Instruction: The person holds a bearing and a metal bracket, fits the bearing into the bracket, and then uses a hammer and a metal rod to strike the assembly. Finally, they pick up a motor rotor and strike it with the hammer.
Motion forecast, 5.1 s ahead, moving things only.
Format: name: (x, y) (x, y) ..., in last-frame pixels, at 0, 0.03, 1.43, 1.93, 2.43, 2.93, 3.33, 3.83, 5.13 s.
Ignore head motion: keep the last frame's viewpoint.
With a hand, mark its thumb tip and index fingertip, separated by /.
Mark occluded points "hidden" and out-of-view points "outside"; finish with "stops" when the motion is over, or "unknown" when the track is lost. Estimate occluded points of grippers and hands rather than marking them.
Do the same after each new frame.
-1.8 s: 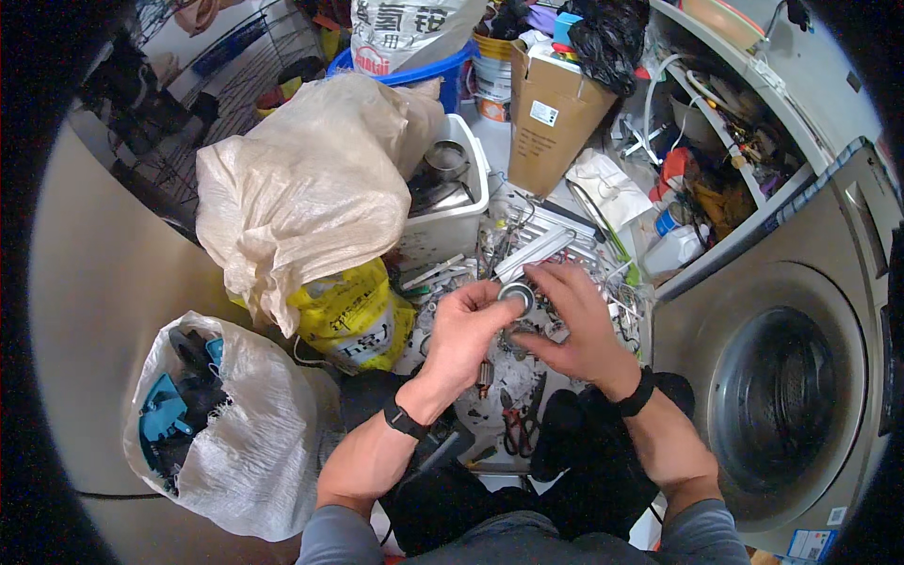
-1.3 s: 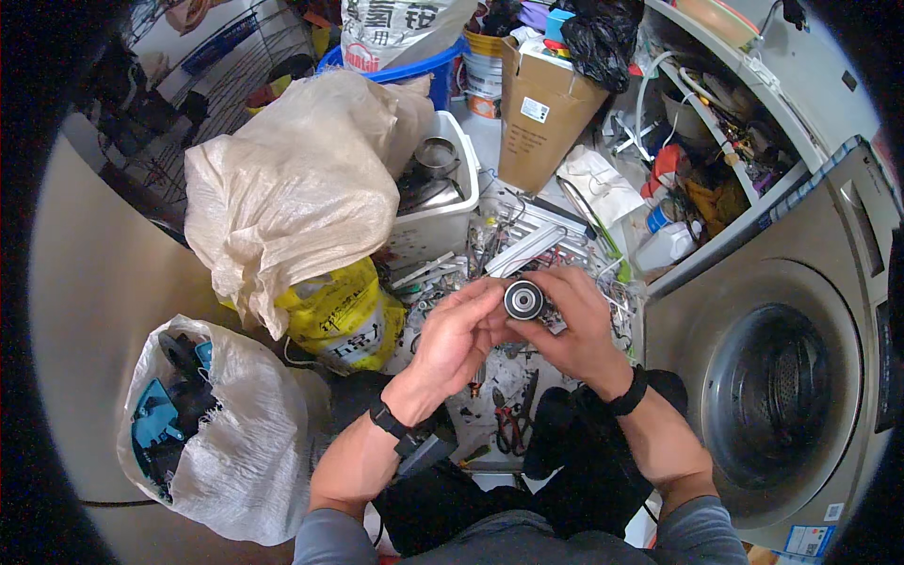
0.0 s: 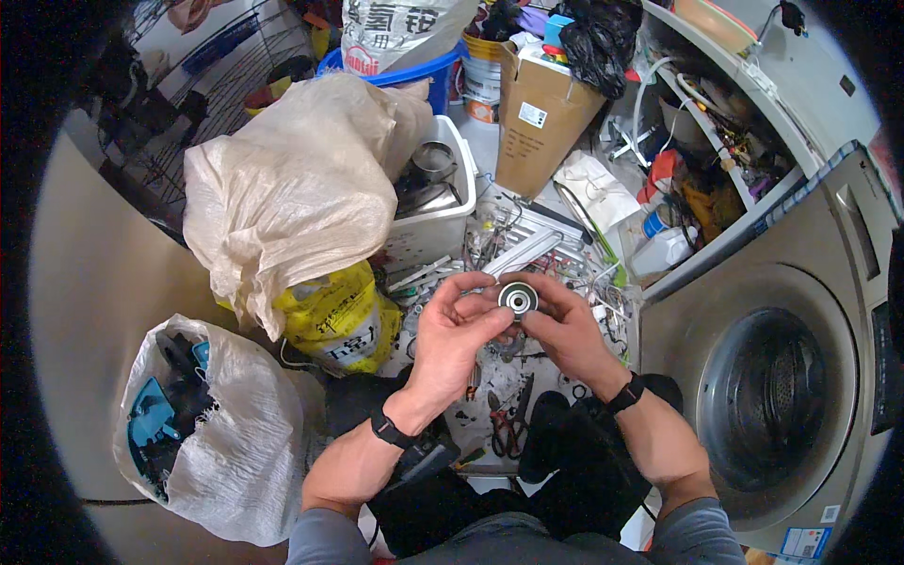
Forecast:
round steel ball bearing: (518, 301) (519, 300) hidden (617, 453) (619, 436) (619, 436) hidden hidden hidden
short dark metal cylinder: hidden hidden hidden (491, 342) (477, 357) hidden hidden hidden hidden
left hand: (504, 313)/(492, 281) (505, 313)/(493, 281) (497, 327)/(493, 320) (491, 350)/(488, 342) (479, 363)/(488, 351) (499, 363)/(504, 339) (444, 324)/(443, 303) (432, 317)/(430, 295) (475, 318)/(473, 295)
right hand: (519, 318)/(508, 281) (519, 318)/(508, 281) (601, 480)/(599, 483) (592, 450)/(592, 454) (583, 469)/(587, 468) (640, 390)/(642, 383) (584, 231)/(588, 217) (498, 419)/(505, 421) (510, 322)/(502, 297)

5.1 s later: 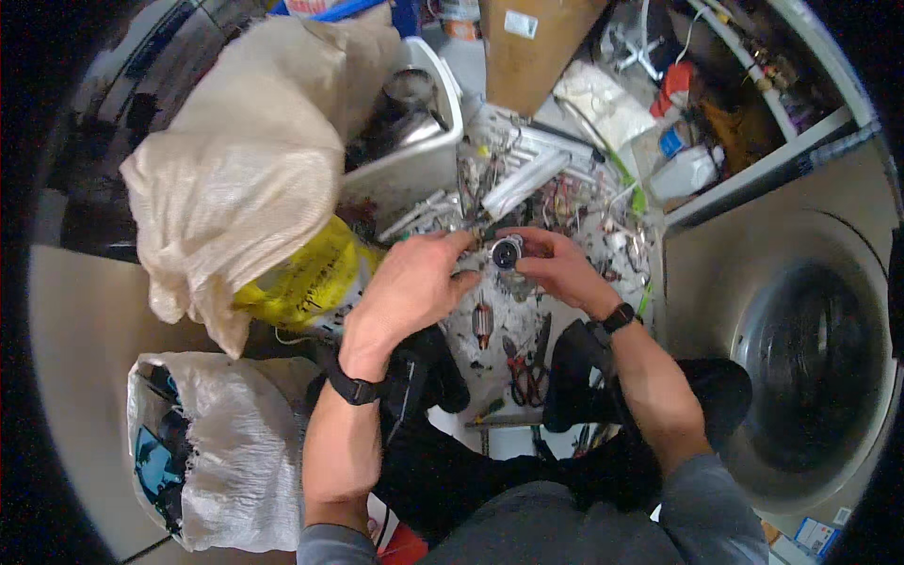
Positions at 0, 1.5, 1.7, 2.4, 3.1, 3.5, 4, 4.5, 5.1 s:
triangular silver metal bracket: (506, 253) (526, 276) (528, 279) (535, 281) (528, 281) (539, 279) (537, 280) (539, 283) (546, 278)
left hand: (473, 277)/(469, 248) (476, 250)/(539, 246) (477, 244)/(542, 240) (487, 247)/(537, 250) (492, 249)/(532, 253) (488, 252)/(533, 244) (507, 289)/(529, 239) (509, 305)/(529, 248) (531, 312)/(520, 271)
right hand: (520, 269)/(508, 238) (530, 329)/(558, 238) (532, 329)/(563, 246) (533, 330)/(567, 249) (532, 329)/(564, 256) (537, 324)/(563, 251) (544, 325)/(564, 253) (546, 324)/(565, 250) (560, 317)/(550, 258)

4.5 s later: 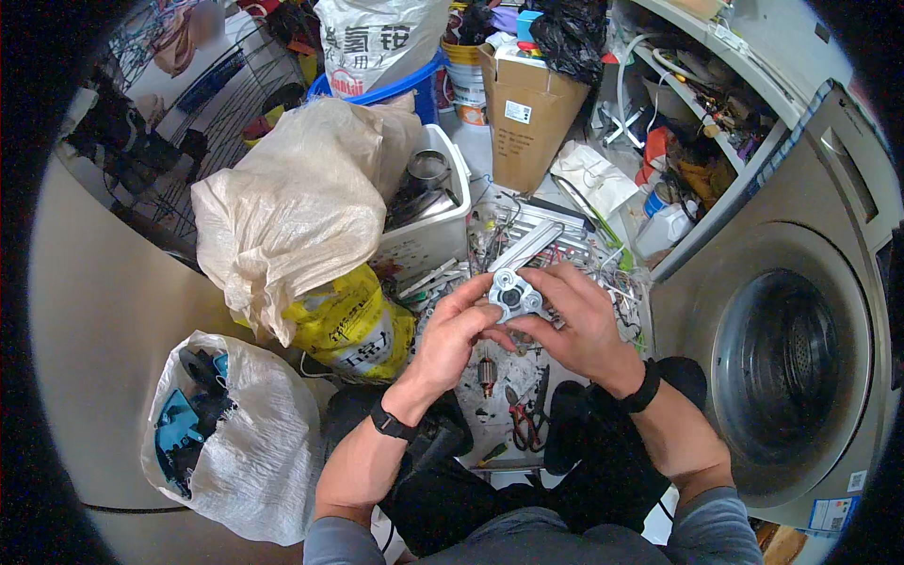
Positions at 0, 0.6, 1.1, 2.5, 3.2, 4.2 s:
triangular silver metal bracket: (513, 295) (517, 295) (514, 295) (528, 282) (521, 335) (517, 328)
left hand: (492, 311)/(509, 278) (508, 315)/(501, 291) (509, 316)/(497, 290) (454, 272)/(452, 253) (435, 304)/(435, 289) (465, 331)/(463, 309)
right hand: (518, 322)/(525, 268) (531, 322)/(523, 284) (548, 289)/(506, 301) (531, 300)/(535, 272) (527, 352)/(534, 331) (519, 343)/(526, 323)

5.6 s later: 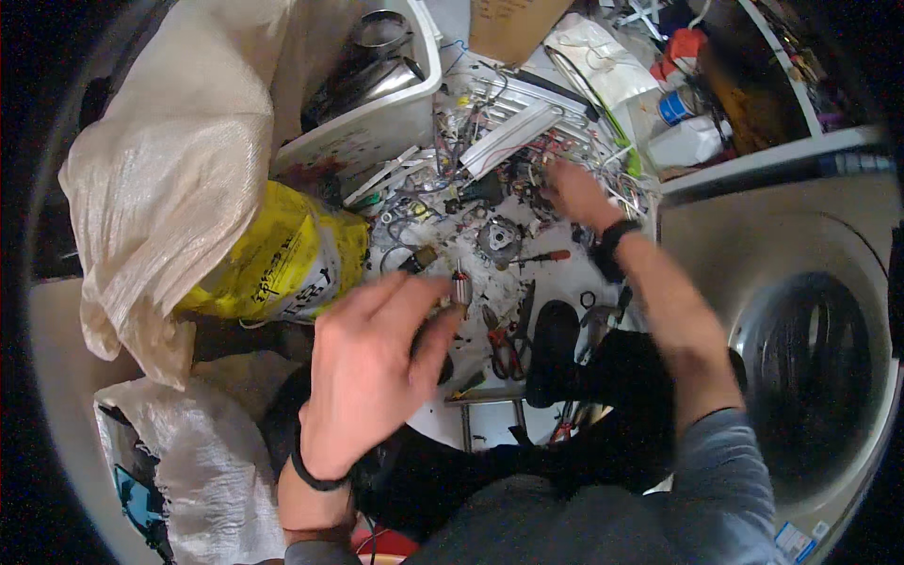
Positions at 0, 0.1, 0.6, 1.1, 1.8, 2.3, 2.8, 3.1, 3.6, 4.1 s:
wooden-handled claw hammer: hidden hidden (603, 378) (595, 357) (586, 332) (595, 328) (590, 283) (579, 267) (565, 263) (562, 281)
thin shiny metal pin: hidden hidden hidden hidden hidden hidden (498, 273) (488, 259) (488, 251) (496, 281)
left hand: (440, 322)/(435, 297) (446, 312)/(440, 290) (457, 299)/(452, 276) (446, 299)/(440, 291) (494, 328)/(488, 324) (505, 319)/(502, 310) (501, 276)/(506, 273) (495, 264)/(501, 260) (486, 246)/(491, 241) (498, 279)/(499, 274)
right hand: (545, 195)/(543, 174) (582, 174)/(579, 153) (597, 324)/(603, 314) (578, 371)/(585, 362) (570, 345)/(577, 338) (575, 329)/(582, 324) (580, 304)/(587, 298) (570, 287)/(576, 280) (560, 283)/(567, 273) (560, 299)/(569, 289)

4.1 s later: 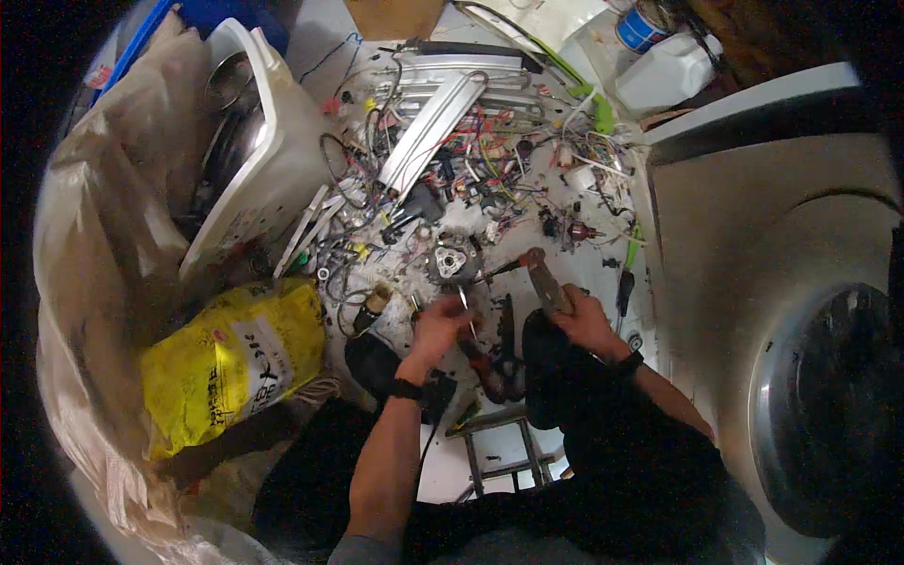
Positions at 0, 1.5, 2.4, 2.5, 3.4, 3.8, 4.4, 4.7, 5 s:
wooden-handled claw hammer: (549, 287) (564, 328) (550, 336) (535, 331) (533, 307) (543, 303) (529, 336) (537, 323) (541, 325)
short dark metal cylinder: hidden hidden hidden hidden (457, 346) (452, 321) (438, 357) hidden hidden
left hand: (467, 307)/(469, 298) (466, 381)/(459, 375) (484, 372)/(476, 377) (484, 371)/(475, 374) (475, 345)/(461, 342) (461, 324)/(450, 318) (455, 361)/(445, 355) (462, 377)/(454, 372) (467, 373)/(458, 369)
right hand: (550, 312)/(561, 294) (554, 347)/(570, 337) (564, 338)/(555, 341) (558, 335)/(553, 337) (542, 324)/(547, 308) (539, 325)/(551, 310) (542, 352)/(540, 332) (538, 348)/(543, 337) (540, 348)/(551, 337)

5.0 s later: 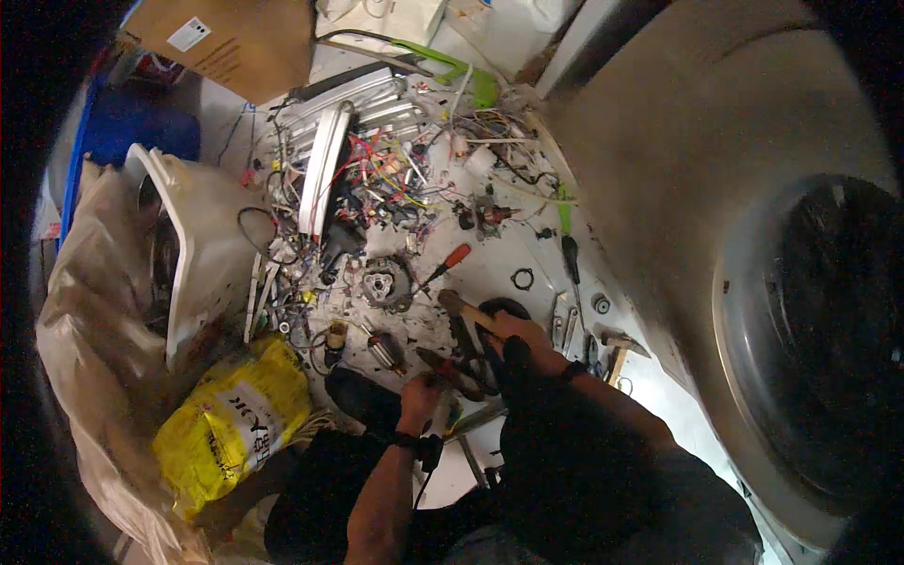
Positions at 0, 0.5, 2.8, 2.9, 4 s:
wooden-handled claw hammer: (483, 321) (523, 302) (510, 307) (507, 310) (501, 302)
left hand: (441, 381)/(435, 378) (439, 370)/(435, 364) (321, 234)/(315, 247) (320, 235)/(313, 249) (262, 252)/(261, 252)
right hand: (487, 343)/(497, 329) (502, 338)/(513, 329) (515, 335)/(528, 312) (512, 335)/(526, 313) (501, 330)/(515, 309)

